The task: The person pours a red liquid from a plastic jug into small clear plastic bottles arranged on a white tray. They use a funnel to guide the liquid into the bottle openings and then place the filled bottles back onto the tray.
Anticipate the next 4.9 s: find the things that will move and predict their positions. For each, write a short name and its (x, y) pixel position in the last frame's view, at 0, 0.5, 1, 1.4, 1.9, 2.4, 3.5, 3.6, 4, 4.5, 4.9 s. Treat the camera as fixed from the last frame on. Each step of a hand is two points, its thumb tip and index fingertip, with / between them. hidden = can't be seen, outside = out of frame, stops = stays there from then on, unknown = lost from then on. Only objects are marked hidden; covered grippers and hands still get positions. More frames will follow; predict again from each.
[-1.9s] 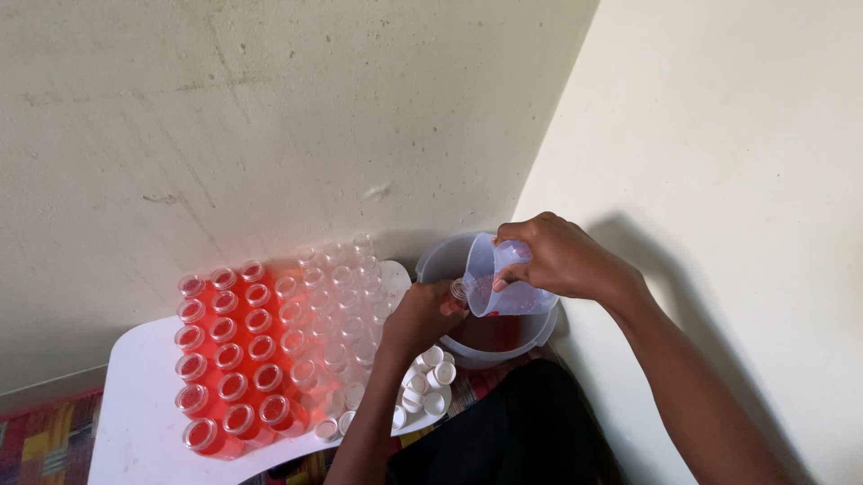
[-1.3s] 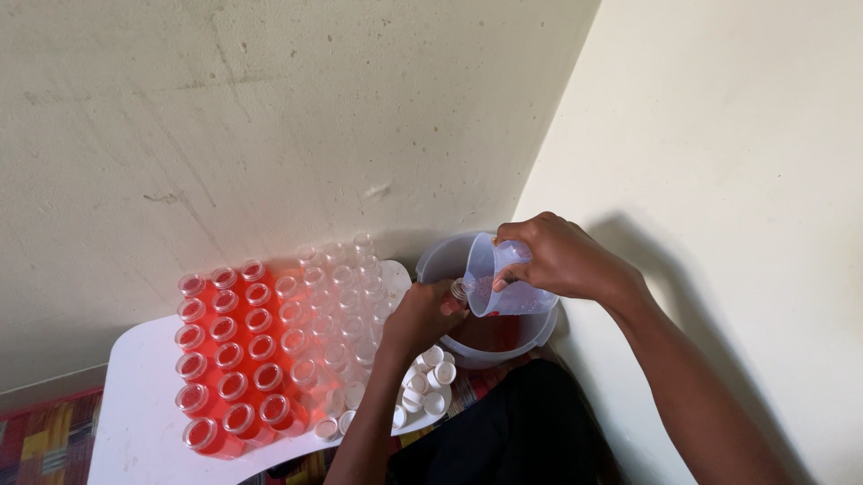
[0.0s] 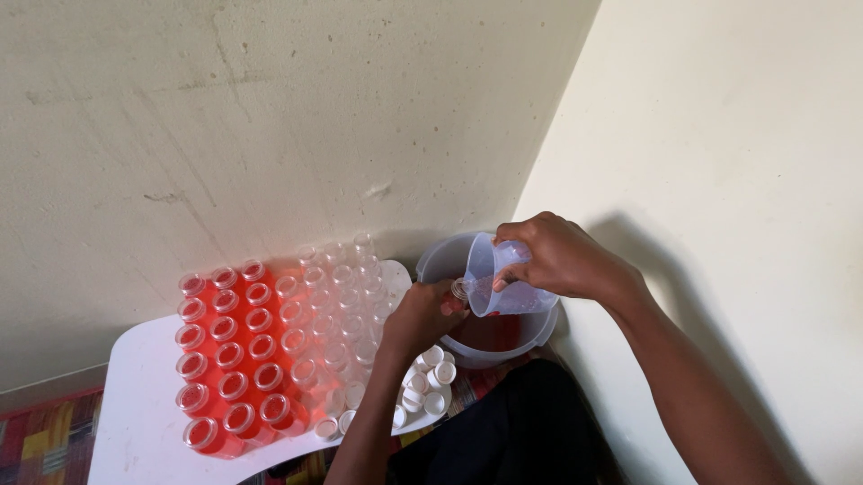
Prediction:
right hand: (508, 281)/(490, 251) (509, 282)/(489, 251) (508, 282)/(491, 252) (508, 283)/(490, 252) (507, 282)/(489, 251) (506, 282)/(487, 250) (502, 283)/(480, 253) (499, 281)/(480, 254) (496, 283)/(481, 259) (494, 283)/(480, 264) (490, 284)/(478, 268)

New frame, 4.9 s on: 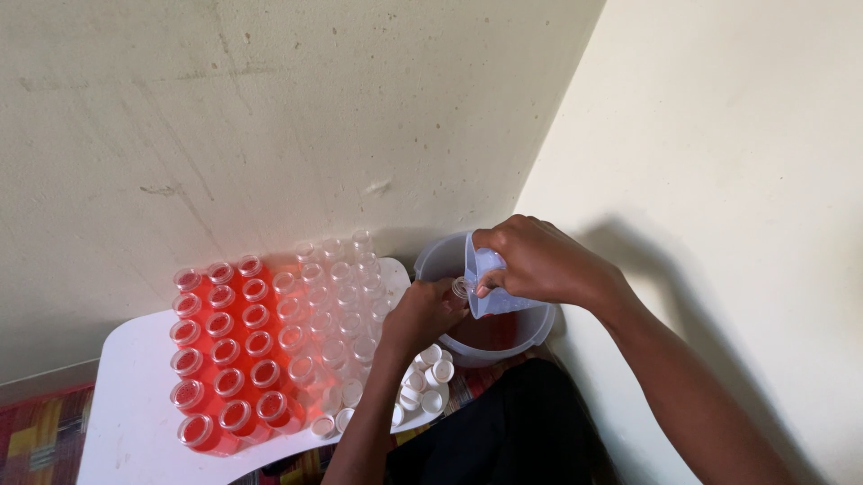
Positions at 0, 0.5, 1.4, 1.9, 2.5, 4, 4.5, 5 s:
translucent plastic measuring jug: (500, 282) (498, 282) (516, 265) (489, 323) (491, 331) (489, 330) (509, 282) (520, 283)
right hand: (491, 283)/(479, 267) (485, 285)/(477, 268) (515, 256)/(520, 236) (466, 309)/(464, 297) (465, 320)/(464, 308) (480, 314)/(468, 308) (524, 275)/(533, 254) (550, 274)/(553, 252)

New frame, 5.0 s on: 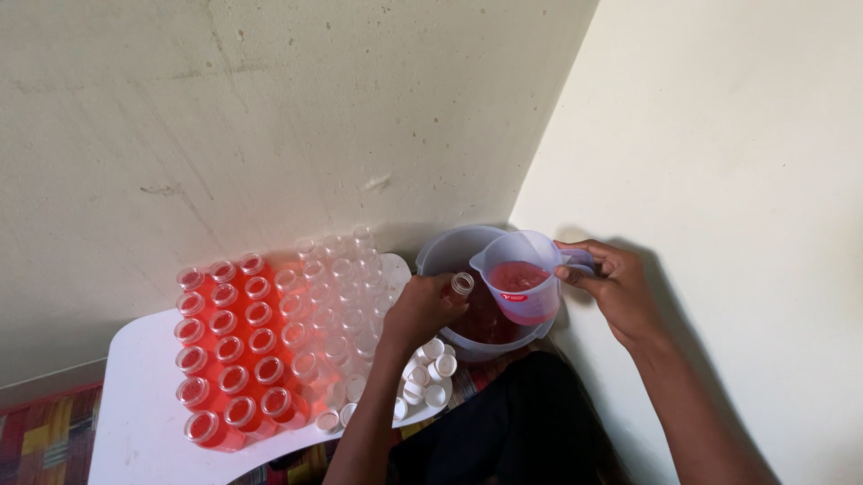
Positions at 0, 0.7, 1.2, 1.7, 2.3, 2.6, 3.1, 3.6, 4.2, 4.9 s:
right hand: (550, 267)/(553, 245) (537, 278)/(535, 252) (535, 277)/(534, 252) (528, 276)/(526, 256) stops

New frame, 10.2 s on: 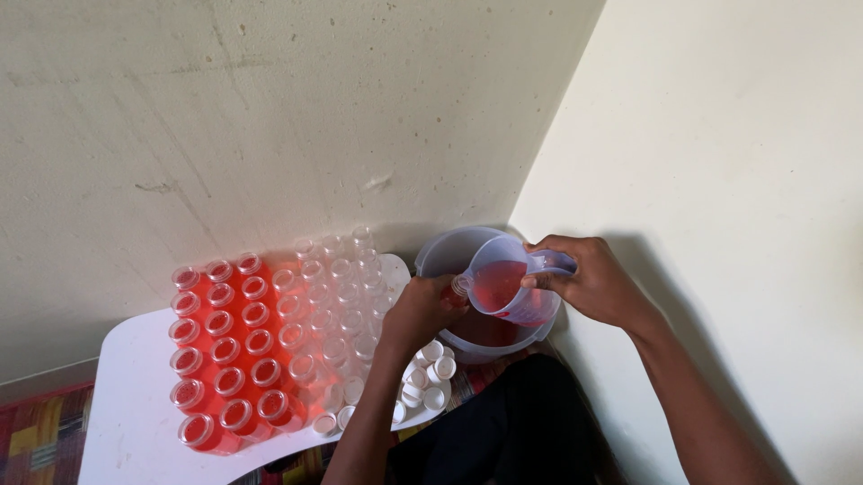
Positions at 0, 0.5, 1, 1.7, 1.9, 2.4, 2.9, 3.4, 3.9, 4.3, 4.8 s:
translucent plastic measuring jug: (512, 280) (511, 280) (511, 280) (511, 280) (511, 280) (511, 281) (511, 281) (512, 281) (512, 284) (508, 288) (501, 307)
left hand: (467, 308)/(462, 288) (469, 311)/(462, 291) (467, 308)/(461, 291) (465, 312)/(461, 291) (464, 310)/(461, 288) (467, 311)/(462, 288) (466, 309)/(464, 289) (465, 309)/(464, 289) (465, 310)/(464, 290) (463, 307)/(456, 295) (460, 303)/(442, 309)
right hand: (525, 282)/(523, 264) (526, 282)/(524, 265) (526, 282)/(524, 265) (523, 282)/(522, 263) (523, 282)/(522, 263) (524, 283)/(522, 264) (526, 283)/(523, 265) (525, 284)/(522, 265) (531, 288)/(531, 266) (530, 295)/(539, 271) (518, 324)/(527, 323)

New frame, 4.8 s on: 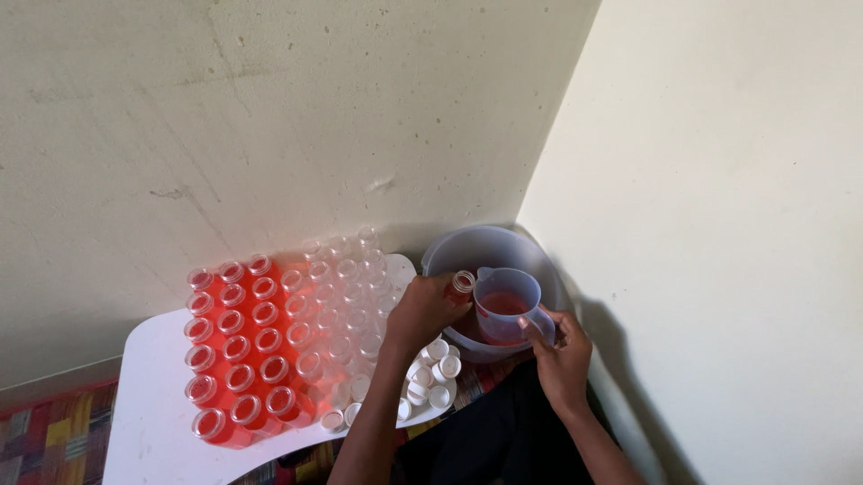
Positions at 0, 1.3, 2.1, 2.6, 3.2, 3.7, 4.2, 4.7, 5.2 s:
small clear plastic bottle: (458, 290) (457, 287) (455, 283) (463, 272) (450, 251) (308, 228) (263, 221) (266, 232) (274, 242)
left hand: (465, 301)/(448, 306) (472, 303)/(466, 288) (457, 295)/(450, 287) (465, 284)/(459, 275) (453, 271)/(451, 237) (322, 255)/(310, 214) (278, 241)/(261, 206) (278, 250)/(259, 215) (274, 262)/(264, 234)
right hand: (524, 321)/(533, 320) (521, 340)/(539, 324) (448, 289)/(454, 265) (459, 272)/(463, 254) (441, 252)/(447, 235) (295, 235)/(303, 210) (248, 221)/(258, 206) (259, 235)/(258, 216) (276, 248)/(271, 228)

